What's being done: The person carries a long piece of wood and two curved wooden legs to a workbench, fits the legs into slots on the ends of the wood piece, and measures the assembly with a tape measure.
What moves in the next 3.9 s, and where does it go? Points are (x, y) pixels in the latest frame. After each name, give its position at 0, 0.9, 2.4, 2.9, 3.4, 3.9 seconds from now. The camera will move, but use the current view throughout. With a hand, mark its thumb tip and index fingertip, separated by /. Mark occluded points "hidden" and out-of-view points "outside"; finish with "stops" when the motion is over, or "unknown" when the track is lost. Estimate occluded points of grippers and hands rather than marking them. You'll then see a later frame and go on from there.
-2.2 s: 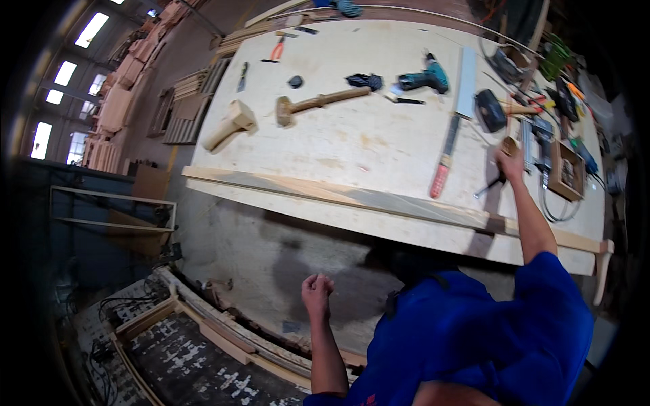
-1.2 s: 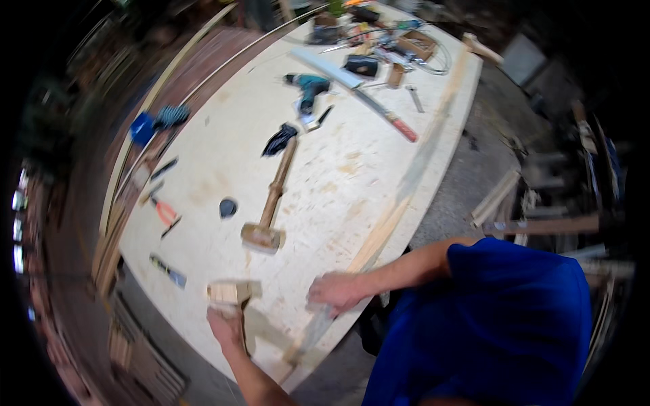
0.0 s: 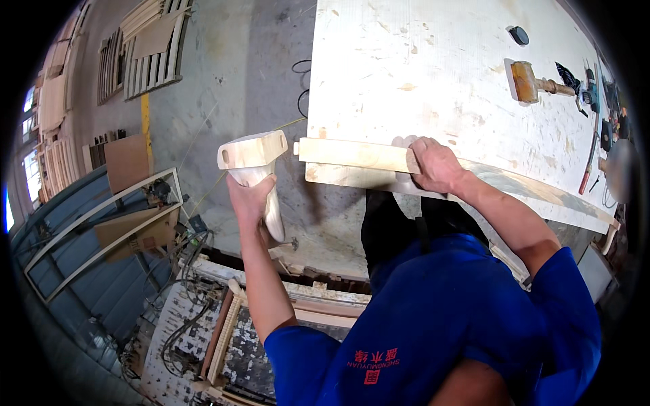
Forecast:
curved wooden leg: (610, 235) (601, 230) (598, 217) (598, 215) (597, 215) hidden
right hand: (418, 170)/(418, 149) (410, 171)/(408, 146) (404, 172)/(407, 148) stops

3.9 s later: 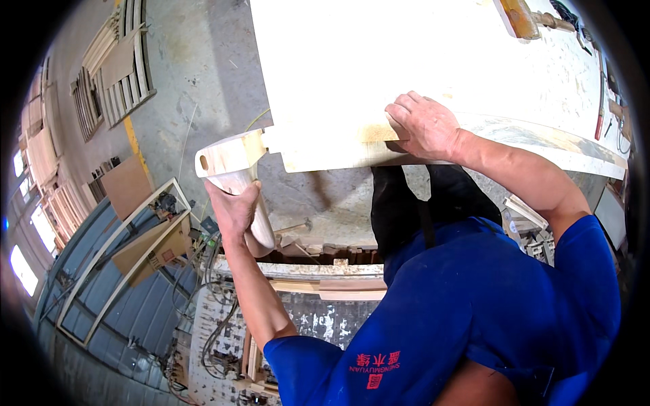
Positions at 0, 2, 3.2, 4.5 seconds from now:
long wooden rail: (538, 136) (524, 131) (522, 133) (515, 127)
curved wooden leg: (239, 183) (249, 181) stops
curved wooden leg: hidden hidden (610, 181) (605, 167)
left hand: (254, 183)/(223, 169) (210, 166)/(233, 147) (221, 161)/(239, 140) (228, 123)/(243, 130)

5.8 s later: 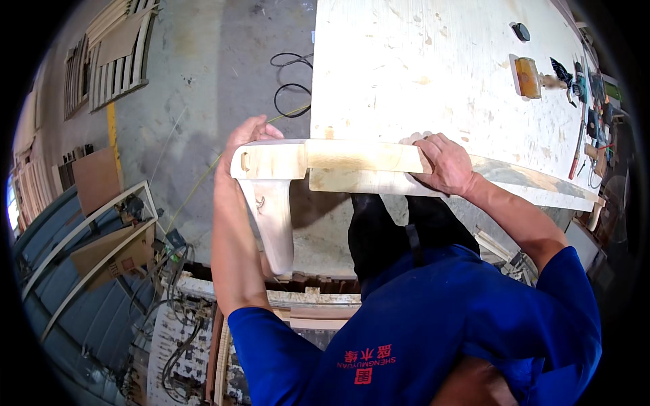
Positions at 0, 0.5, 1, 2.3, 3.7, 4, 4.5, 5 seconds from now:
long wooden rail: (528, 177) (526, 177) (529, 178) (543, 144) (549, 154) (551, 156) (553, 162) (489, 84)
curved wooden leg: (268, 195) (269, 195) (268, 195) (254, 115) (253, 82) (247, 76) hidden hidden
curved wooden leg: (596, 213) (592, 211) (599, 211) (620, 226) (618, 239) (617, 243) (596, 215) (596, 215)
left hand: (264, 116)/(277, 134) (261, 115)/(274, 132) (237, 131)/(261, 141) (228, 95)/(250, 94) (235, 112)/(247, 111) (225, 122)/(208, 116) (451, 137)/(445, 109) (533, 186)/(536, 166)
right hand: (416, 171)/(419, 145) (418, 171)/(420, 147) (416, 176)/(419, 147) (415, 107)/(419, 83) (451, 120)/(460, 92) (467, 131)/(480, 101) (481, 209)/(490, 195) (489, 236)/(490, 226)

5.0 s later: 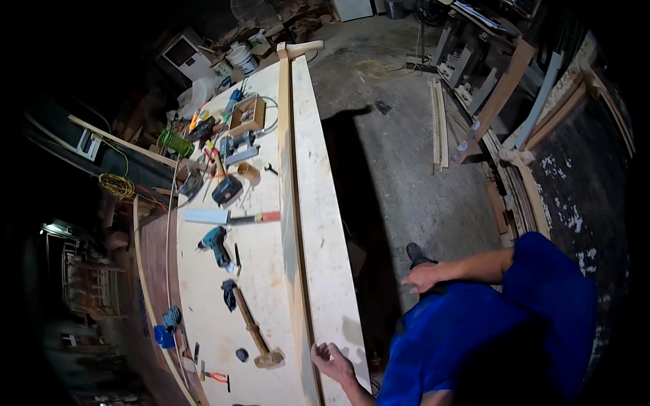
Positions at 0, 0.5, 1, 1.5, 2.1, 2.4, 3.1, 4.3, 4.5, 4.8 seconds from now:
long wooden rail: (291, 259) (291, 259) (291, 259) (291, 259) (275, 80) (274, 86) (276, 102) (320, 280) stops
curved wooden leg: hidden hidden hidden hidden (256, 63) (247, 69) (226, 86) outside stops
left hand: (331, 345)/(316, 344) (341, 211)/(326, 209) (314, 109)/(305, 108) (303, 82)/(295, 84) (292, 82)/(278, 84) (295, 84)/(283, 90) (296, 84)/(287, 88) (319, 102)/(313, 108) (355, 128)/(352, 136) (383, 156)/(385, 167)
right hand: (414, 293)/(406, 284) (412, 181)/(407, 174) (379, 103)/(378, 100) (358, 71)/(355, 71) (302, 49)/(298, 45) (298, 54)/(291, 51) (298, 56)/(290, 58) (286, 78)/(282, 81) (304, 100)/(300, 107) (318, 139)/(316, 146)

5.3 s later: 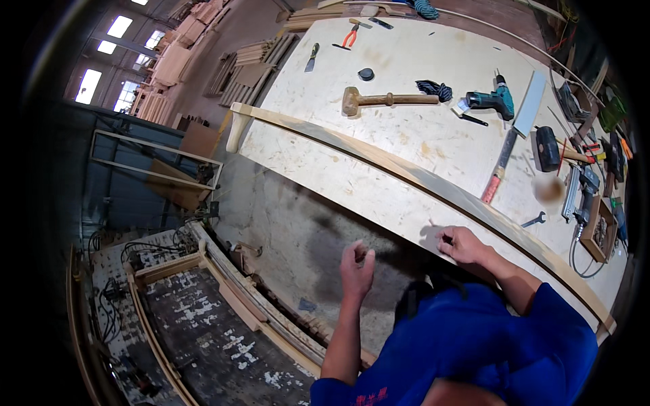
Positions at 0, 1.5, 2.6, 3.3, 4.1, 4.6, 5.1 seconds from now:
black tape measure: (366, 74) (355, 89) (454, 240) (351, 223) (525, 328) (526, 294) (568, 340)
left hand: (372, 251)/(363, 244) (352, 79)/(363, 82) (300, 180)/(301, 182) (343, 213)/(346, 211) (393, 212)/(399, 208) (479, 257)/(478, 256) (451, 235)/(452, 232)
right hand: (442, 246)/(442, 238) (384, 217)/(390, 219) (461, 234)/(460, 233) (340, 221)/(348, 217) (518, 323)/(518, 328) (526, 295)/(525, 299) (567, 338)/(565, 343)

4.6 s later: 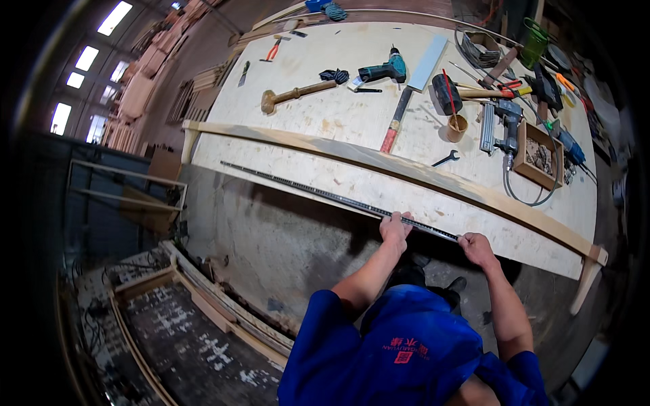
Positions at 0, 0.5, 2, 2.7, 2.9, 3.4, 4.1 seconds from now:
black tape measure: (463, 241) (544, 284) (485, 238) (480, 239) (480, 243) (479, 248) (483, 249)
left hand: (396, 212)/(397, 212) (366, 199)/(369, 197) (368, 203)/(364, 211) (366, 203)/(363, 213) (369, 201)/(371, 208) (352, 205)/(356, 206) (352, 203)/(353, 203)
right hand: (462, 241)/(466, 246) (541, 281)/(542, 288) (483, 235)/(484, 239) (480, 241)/(480, 244) (481, 243)/(481, 248) (478, 249)/(480, 252) (479, 251)/(478, 254)

